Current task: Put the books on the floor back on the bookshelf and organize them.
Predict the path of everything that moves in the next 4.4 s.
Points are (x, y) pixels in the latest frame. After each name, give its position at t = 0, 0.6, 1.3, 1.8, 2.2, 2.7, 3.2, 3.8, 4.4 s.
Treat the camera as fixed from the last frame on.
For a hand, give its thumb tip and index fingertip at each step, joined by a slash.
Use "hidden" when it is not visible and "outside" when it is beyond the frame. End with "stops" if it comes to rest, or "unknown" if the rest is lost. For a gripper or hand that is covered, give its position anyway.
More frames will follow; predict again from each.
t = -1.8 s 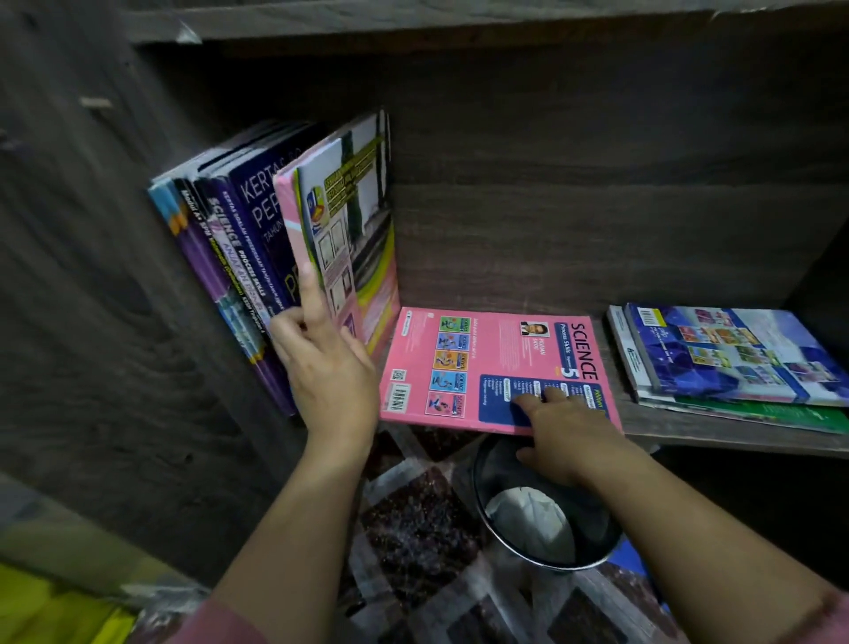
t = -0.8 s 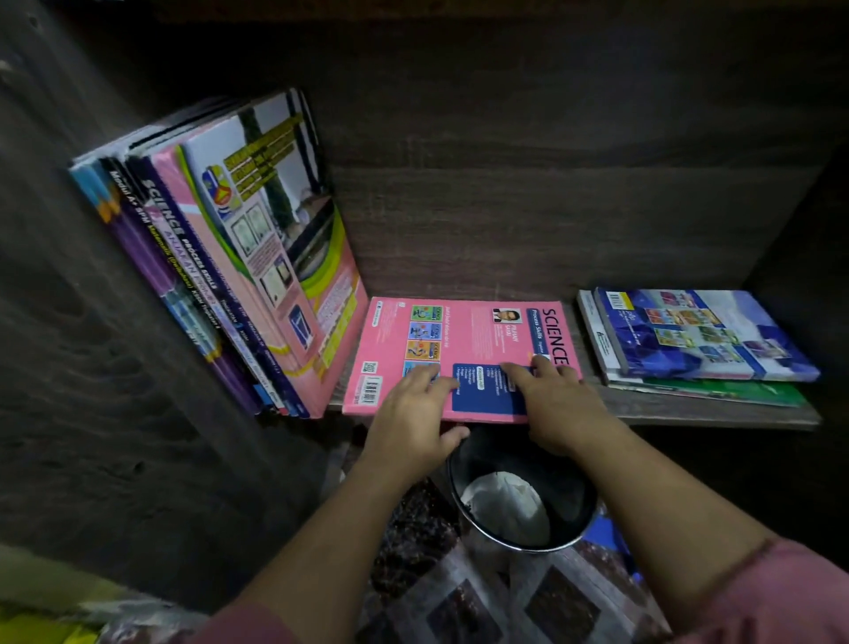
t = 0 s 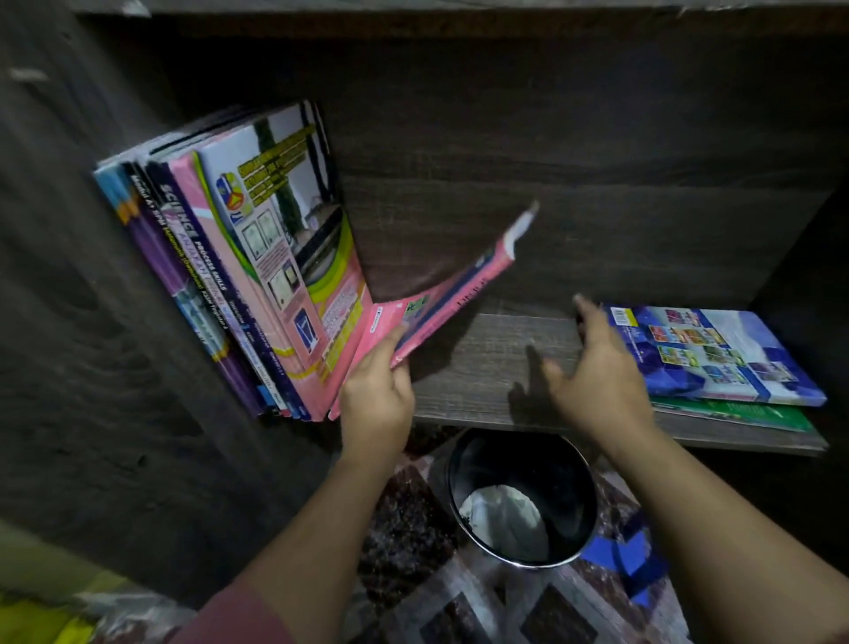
pink Science Process Skills book: (444, 299) (302, 246) (297, 254) (305, 251) (287, 269) (131, 430) outside (29, 429) (199, 277)
pink, white and green workbook: (281, 252) (281, 252) (281, 252) (266, 133) (243, 142) (57, 483) outside outside (158, 322)
black SPM Matematik book: (202, 279) (202, 279) hidden hidden hidden hidden (224, 348) (267, 349) (275, 264)
pink Anjakan Prima book: (223, 299) (223, 299) hidden hidden hidden hidden (238, 357) (277, 357) (292, 289)
black Science Process Skills book: (219, 272) (219, 272) hidden hidden hidden hidden (253, 357) (286, 356) (298, 236)
dark purple Pengajian Am book: (236, 285) (236, 285) (236, 285) (236, 285) (236, 285) (236, 285) (281, 221) (301, 355) (318, 232)
bunch of thin blue and purple books: (183, 292) (183, 292) (183, 292) (183, 292) (183, 292) (194, 311) (205, 328) (254, 297) (263, 267)
left hand: (394, 363)/(396, 319) (314, 353)/(254, 277) (250, 204)/(207, 168) (274, 244)/(191, 146) (255, 245)/(191, 208) (67, 258)/outside outside outside (164, 154)/(115, 142)
right hand: (544, 358)/(578, 292) (443, 432)/(436, 392) (383, 439)/(381, 392) (365, 443)/(354, 368) (354, 438)/(339, 359) (241, 244)/(228, 141) (123, 220)/(129, 153) (230, 198)/(236, 139) (247, 278)/(334, 156)

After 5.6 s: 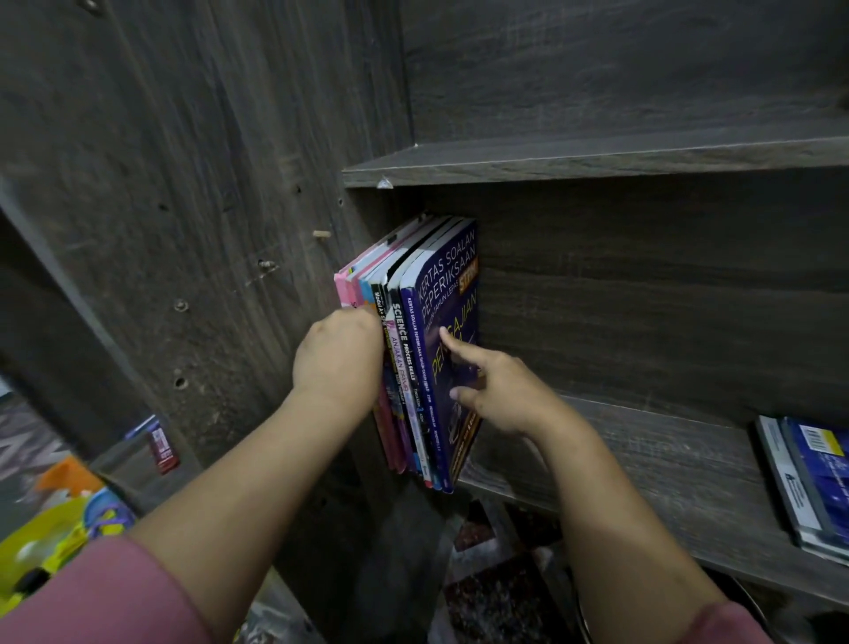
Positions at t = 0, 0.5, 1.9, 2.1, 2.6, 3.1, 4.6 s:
pink Science Process Skills book: (378, 385) (365, 306) stops
black SPM Matematik book: (383, 312) (383, 312) (388, 409) (370, 430) (311, 496) (322, 503) (389, 412)
pink Anjakan Prima book: (407, 392) (407, 392) (407, 392) (407, 392) (407, 392) (430, 439) (412, 397)
black Science Process Skills book: (415, 372) (415, 372) (415, 372) (415, 372) (415, 372) (440, 452) (417, 372)
dark purple Pengajian Am book: (447, 345) (443, 340) (443, 340) (443, 340) (443, 340) (451, 441) (445, 349)
bunch of thin blue and purple books: (397, 405) (397, 405) (397, 405) (397, 405) (397, 405) (418, 388) (383, 299)
left hand: (368, 341)/(366, 330) (369, 327)/(374, 320) (371, 332)/(352, 290) (337, 348)/(328, 305) (269, 375)/(266, 339) (301, 390)/(289, 354) (379, 372)/(361, 268)
right hand: (449, 387)/(439, 320) (450, 395)/(441, 322) (415, 379)/(441, 319) (396, 360)/(433, 272) (361, 325)/(390, 281) (400, 325)/(423, 270) (429, 382)/(436, 295)

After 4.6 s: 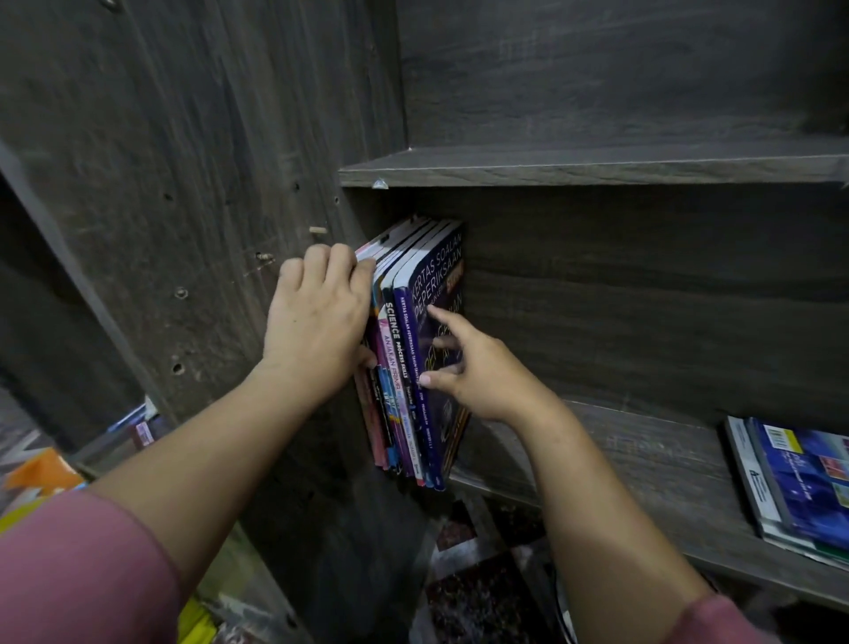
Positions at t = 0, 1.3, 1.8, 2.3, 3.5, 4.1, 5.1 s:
black SPM Matematik book: (379, 405) hidden (363, 300) stops
pink Anjakan Prima book: (402, 392) (402, 392) (396, 379) (394, 479) (476, 362) (446, 349) (438, 359)
left hand: (369, 367)/(354, 265) (406, 388)/(371, 295) (390, 380)/(370, 374) (372, 385)/(355, 370) (452, 343)/(437, 298) (389, 330)/(364, 266) (380, 339)/(376, 256)
right hand: (418, 378)/(427, 293) (446, 375)/(430, 325) (451, 380)/(428, 330) (464, 387)/(426, 346) (498, 411)/(483, 365) (406, 431)/(446, 340) (421, 361)/(417, 280)

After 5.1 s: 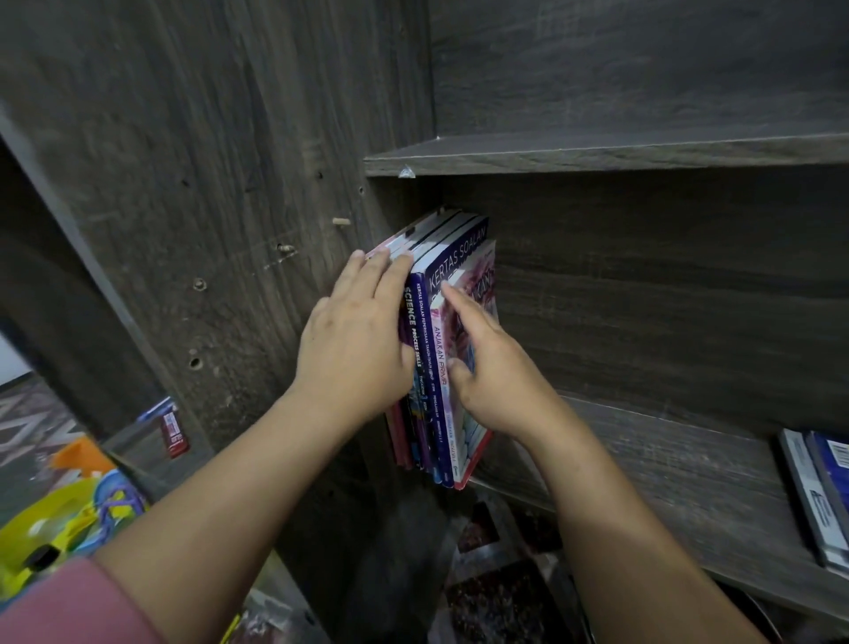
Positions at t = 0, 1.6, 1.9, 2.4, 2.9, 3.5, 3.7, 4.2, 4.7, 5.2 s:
pink Anjakan Prima book: (464, 359) (485, 313) (480, 448) (518, 457) (515, 374) (468, 358) (472, 356) (472, 356) (472, 356) (476, 342)
black Science Process Skills book: (417, 352) (318, 505) (345, 501) (436, 379) (468, 354) (407, 334) stops
dark purple Pengajian Am book: (428, 345) (444, 429) (467, 445) (499, 452) (493, 368) (426, 366) (427, 366) (430, 350) (386, 461) (306, 525)
bunch of thin blue and purple books: (421, 425) (419, 379) (455, 368) (496, 374) (477, 367) (414, 366) (421, 415) (421, 415) (421, 415) (413, 314)
left hand: (404, 336)/(401, 249) (313, 391)/(361, 280) (329, 388)/(382, 277) (400, 267)/(443, 200) (437, 285)/(403, 244) (389, 322)/(390, 246) (413, 336)/(416, 249) (421, 363)/(405, 275) (380, 348)/(394, 263) (317, 365)/(356, 275)
right hand: (447, 360)/(444, 275) (405, 308)/(407, 261) (449, 311)/(471, 255) (493, 325)/(522, 258) (481, 396)/(515, 288) (425, 401)/(463, 312) (445, 414)/(463, 317) (455, 388)/(460, 320) (427, 354)/(453, 299) (391, 337)/(447, 283)

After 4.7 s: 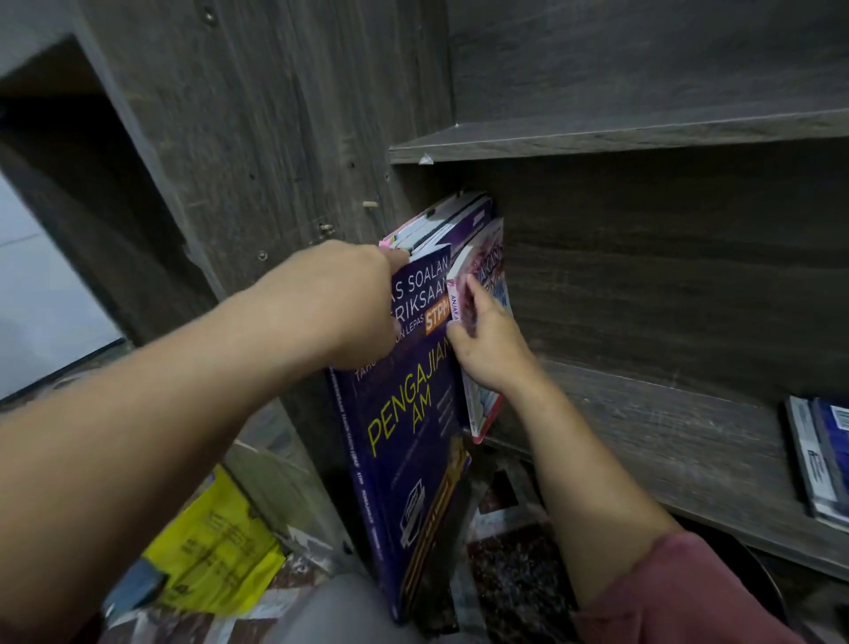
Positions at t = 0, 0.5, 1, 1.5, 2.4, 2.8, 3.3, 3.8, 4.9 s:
pink Anjakan Prima book: (484, 312) (486, 307) (484, 318) (546, 361) (530, 351) (484, 323) (485, 314) stops
dark purple Pengajian Am book: (409, 405) (346, 447) (385, 443) (377, 456) (466, 324) (437, 338) (438, 348) (431, 323) (431, 323)
bunch of thin blue and purple books: (458, 228) (431, 285) (462, 336) (525, 327) (517, 324) (454, 313) stops
left hand: (402, 307)/(414, 238) (353, 317)/(383, 247) (391, 331)/(414, 268) (404, 345)/(438, 289) (461, 258)/(430, 237) (426, 335)/(422, 231) (430, 336)/(414, 239) (572, 430)/(557, 374) outside
right hand: (445, 321)/(469, 273) (413, 306)/(464, 259) (446, 306)/(478, 254) (515, 312)/(529, 286) (495, 346)/(525, 288) (464, 403)/(489, 316) (462, 402)/(487, 317) (697, 453)/(700, 387) unknown

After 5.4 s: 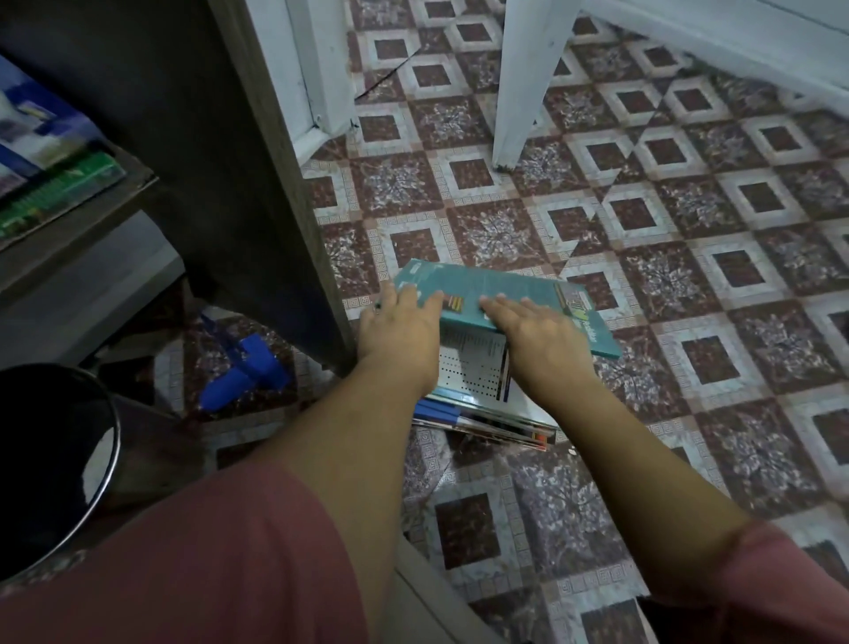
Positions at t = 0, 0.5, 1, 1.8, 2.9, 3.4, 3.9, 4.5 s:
small stack of teal Strategi books: (501, 308) (485, 335) (491, 326) (16, 447) outside outside outside outside
left hand: (416, 359)/(436, 285) (408, 390)/(409, 349) (413, 377)/(421, 336) (27, 432)/(32, 370) outside outside outside (406, 367)/(374, 317)
right hand: (514, 331)/(483, 292) (474, 416)/(476, 346) (494, 368)/(476, 334) (166, 401)/(134, 339) outside outside outside (474, 359)/(456, 310)

